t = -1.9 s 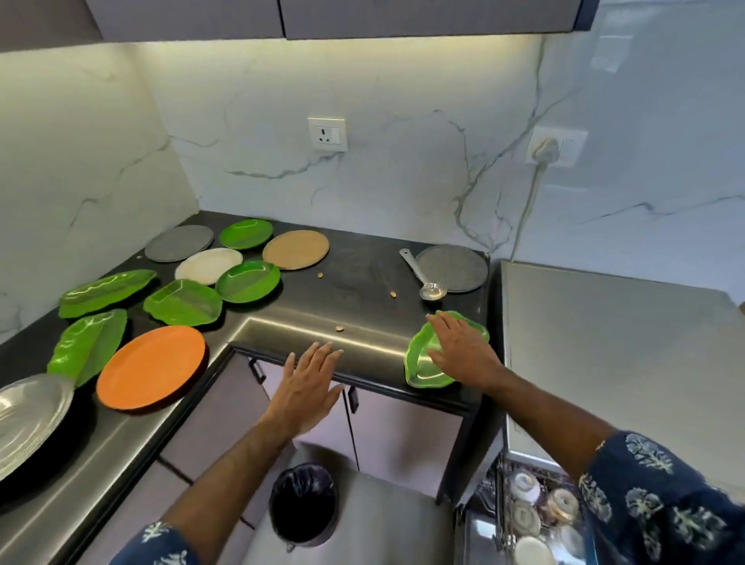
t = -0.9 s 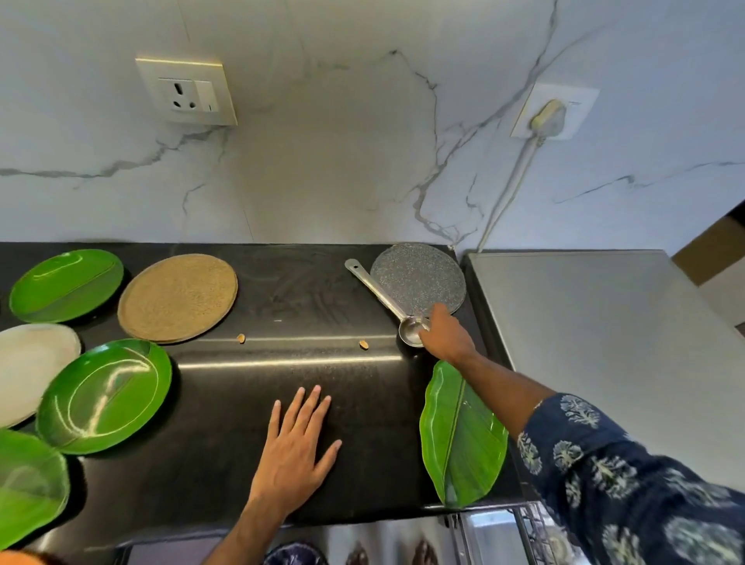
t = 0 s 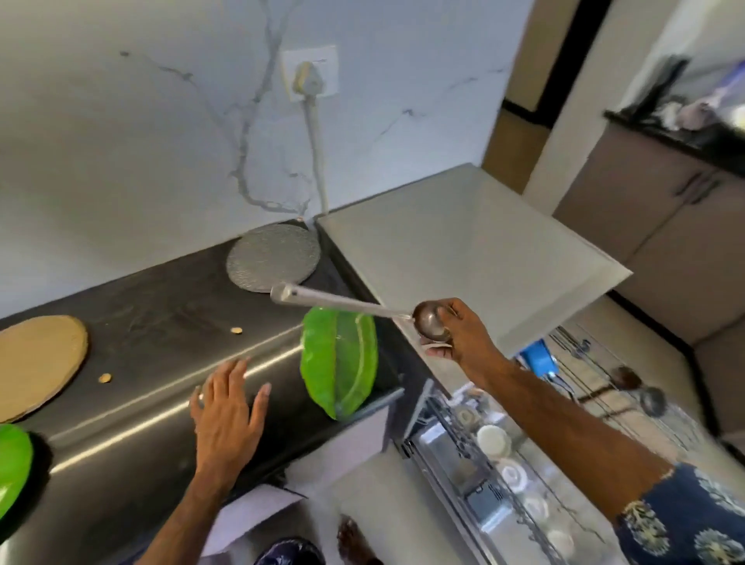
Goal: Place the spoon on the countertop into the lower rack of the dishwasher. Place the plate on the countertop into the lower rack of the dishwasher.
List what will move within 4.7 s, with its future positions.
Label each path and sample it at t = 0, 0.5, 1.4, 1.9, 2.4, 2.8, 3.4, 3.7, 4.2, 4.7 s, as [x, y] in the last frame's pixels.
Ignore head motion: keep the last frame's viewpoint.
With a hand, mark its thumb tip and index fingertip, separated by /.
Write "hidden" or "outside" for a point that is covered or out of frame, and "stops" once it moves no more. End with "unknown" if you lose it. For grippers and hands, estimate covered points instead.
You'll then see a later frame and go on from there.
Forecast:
steel ladle: [372, 310] [738, 542] outside [688, 339] [663, 339] [598, 354] [587, 362] stops
wire dishwasher rack with cups and pans: [559, 448] [559, 448] [559, 448] [559, 448] [559, 448] [559, 448] [559, 448] [559, 448] [551, 410] [515, 364]
left hand: [264, 385]/[246, 365] [607, 492]/[625, 492] [696, 433]/[687, 427] [665, 451]/[661, 450] [669, 466]/[648, 460] [679, 477]/[657, 474] [672, 497]/[657, 477] [634, 524]/[618, 564] [588, 536]/[577, 552] [514, 450]/[500, 455]
right hand: [435, 309]/[431, 312] outside outside [728, 319]/[713, 320] [683, 322]/[674, 324] [621, 357]/[606, 351] [657, 371]/[645, 359] [685, 478]/[684, 479] [642, 464]/[628, 468] [578, 385]/[564, 399]

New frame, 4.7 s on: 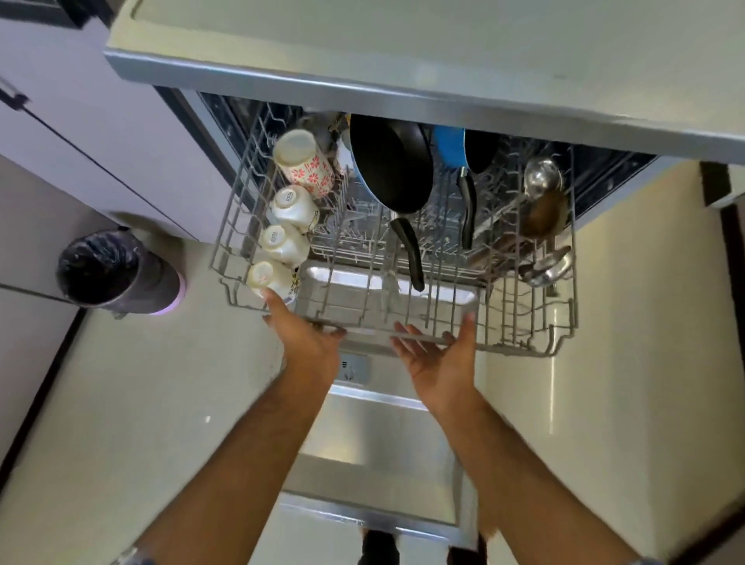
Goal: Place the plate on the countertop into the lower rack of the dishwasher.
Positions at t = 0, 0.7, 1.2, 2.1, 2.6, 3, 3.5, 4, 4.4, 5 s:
wire dishwasher rack with cups and pans: [402, 215] [415, 157] [416, 151] [389, 173] stops
wire dishwasher rack with plate tines: [390, 250] [390, 250] [390, 250] [405, 237] [395, 277] [384, 325] [381, 331] [378, 339] stops
left hand: [271, 289]/[284, 298] [292, 133]/[321, 150] [298, 137]/[320, 146] [376, 262]/[384, 240] [365, 340]/[368, 342] [351, 423]/[356, 424] [341, 441]/[350, 436] [347, 472]/[334, 416] outside/[157, 485] unknown
right hand: [460, 310]/[441, 324] [450, 190]/[443, 191] [424, 224]/[429, 192] [410, 258]/[412, 241] [397, 346]/[399, 352] [385, 437]/[385, 444] [386, 455]/[382, 452] [374, 465]/[386, 409] [277, 549]/[295, 435] outside

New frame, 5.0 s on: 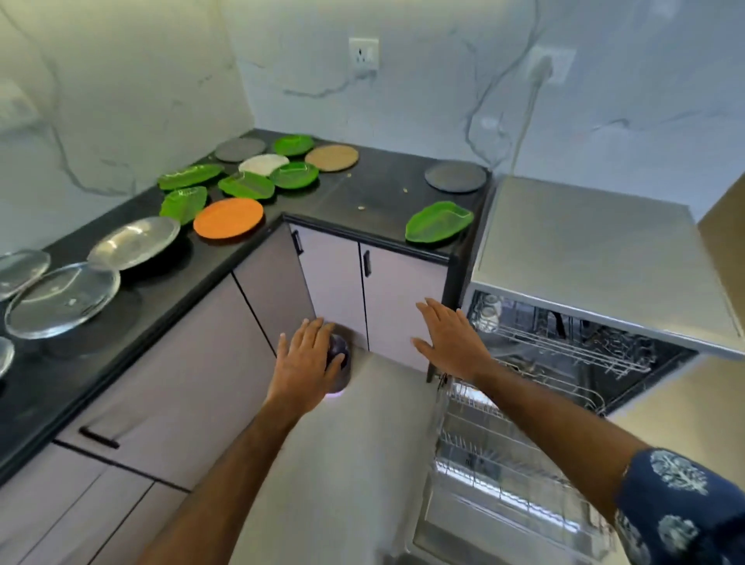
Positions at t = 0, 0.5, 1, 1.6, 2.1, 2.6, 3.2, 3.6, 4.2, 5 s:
green leaf-shaped plate: [439, 222] [439, 222] [436, 219] [484, 236] [540, 402] [506, 401] [492, 387] [492, 394] [500, 389] [494, 393]
left hand: [340, 356]/[330, 326] [362, 258]/[360, 243] [406, 218]/[404, 210] [457, 230]/[467, 228] [478, 350]/[484, 354] [509, 371]/[502, 378] [495, 365]/[498, 363] [495, 373]/[497, 361] [473, 393]/[489, 385] [411, 310]/[429, 298]
right hand: [413, 339]/[420, 302] [424, 253]/[436, 236] [438, 230]/[455, 228] [480, 246]/[498, 236] [533, 412]/[550, 415] [496, 424]/[511, 410] [489, 394]/[502, 382] [489, 407]/[503, 391] [482, 412]/[502, 405] [429, 314]/[458, 313]

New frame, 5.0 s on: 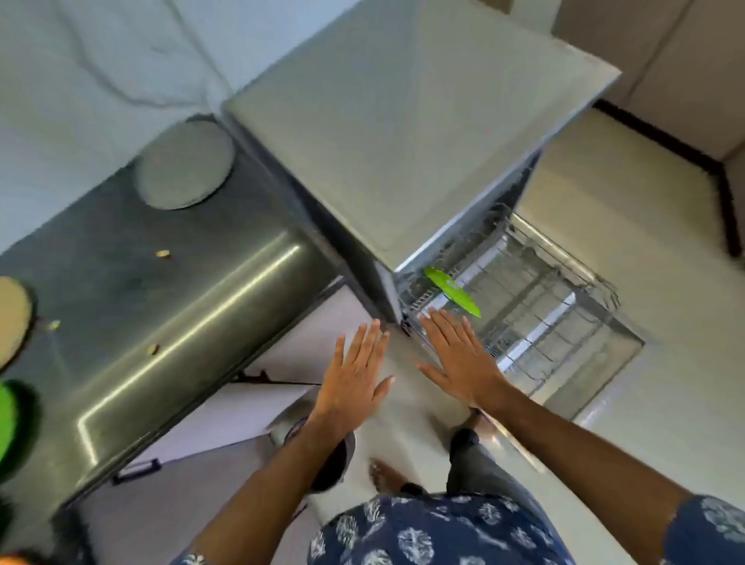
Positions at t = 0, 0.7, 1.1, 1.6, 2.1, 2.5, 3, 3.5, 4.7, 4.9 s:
gray speckled plate: [184, 164] [184, 164] [184, 164] [246, 179] [333, 186] [528, 242] [513, 329] [436, 326] [423, 302] [426, 303]
left hand: [389, 376]/[378, 336] [195, 310]/[177, 286] [207, 292]/[186, 268] [208, 293]/[188, 269] [223, 269]/[222, 253] [458, 220]/[462, 212] [487, 294]/[485, 299] [443, 299]/[424, 295] [426, 284]/[413, 272] [423, 284]/[412, 272]
right hand: [417, 360]/[425, 315] [239, 253]/[228, 216] [212, 186]/[206, 163] [259, 176]/[277, 154] [369, 210]/[357, 183] [570, 280]/[569, 254] [559, 352]/[541, 324] [462, 345]/[456, 321] [446, 311]/[444, 300] [454, 313]/[447, 304]

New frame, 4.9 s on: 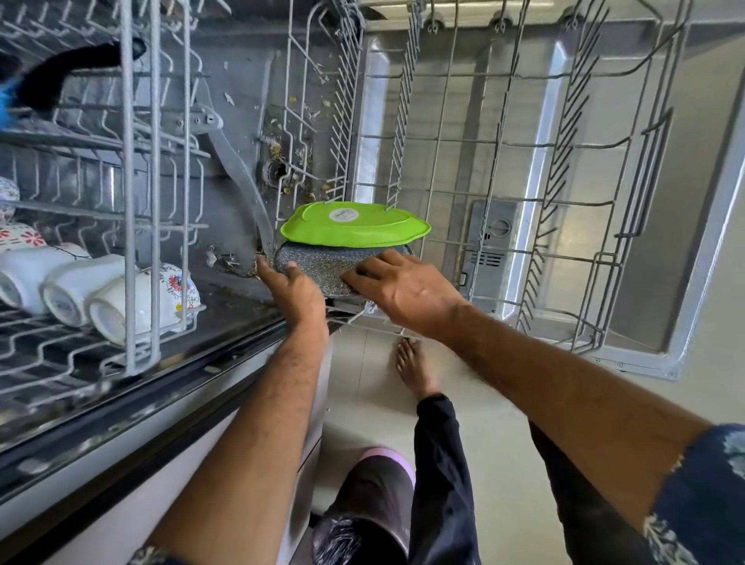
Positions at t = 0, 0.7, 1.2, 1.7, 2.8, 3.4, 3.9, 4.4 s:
left hand: [289, 266]/[258, 257] [274, 272]/[274, 270] [303, 269]/[292, 271] [306, 282]/[291, 285] unknown
right hand: [371, 285]/[351, 272] [386, 276]/[367, 258] [363, 281]/[346, 258] [389, 298]/[364, 256] unknown

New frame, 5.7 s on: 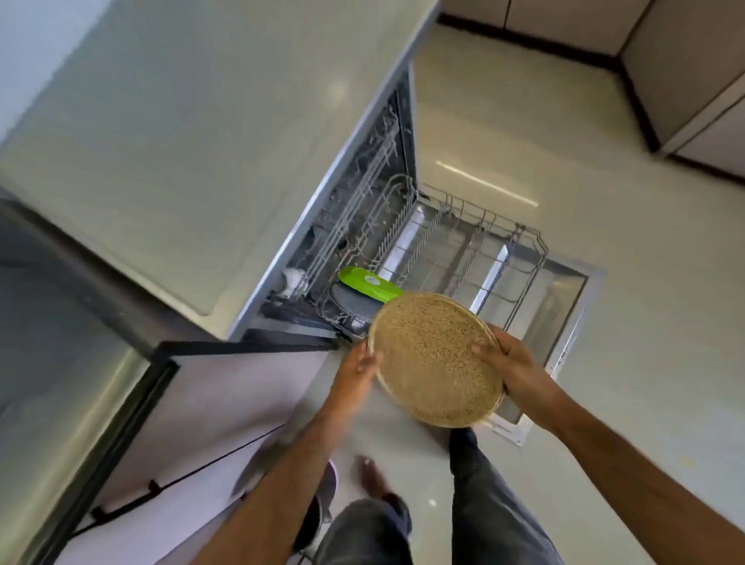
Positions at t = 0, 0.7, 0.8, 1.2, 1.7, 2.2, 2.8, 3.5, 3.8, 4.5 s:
tan speckled plate: [436, 359] [352, 352] [349, 344] [346, 326] [355, 314] [349, 321] [348, 322] hidden hidden hidden
left hand: [386, 352]/[383, 340] [341, 353]/[332, 341] [340, 347]/[329, 335] [340, 329]/[328, 319] [350, 317]/[336, 309] [339, 319]/[332, 320] [370, 402]/[346, 364] outside outside outside
right hand: [471, 349]/[460, 334] [362, 338]/[365, 306] [362, 324]/[360, 301] [366, 303]/[370, 300] [368, 307]/[371, 302] [374, 326]/[372, 312] [381, 388]/[373, 341] outside outside outside

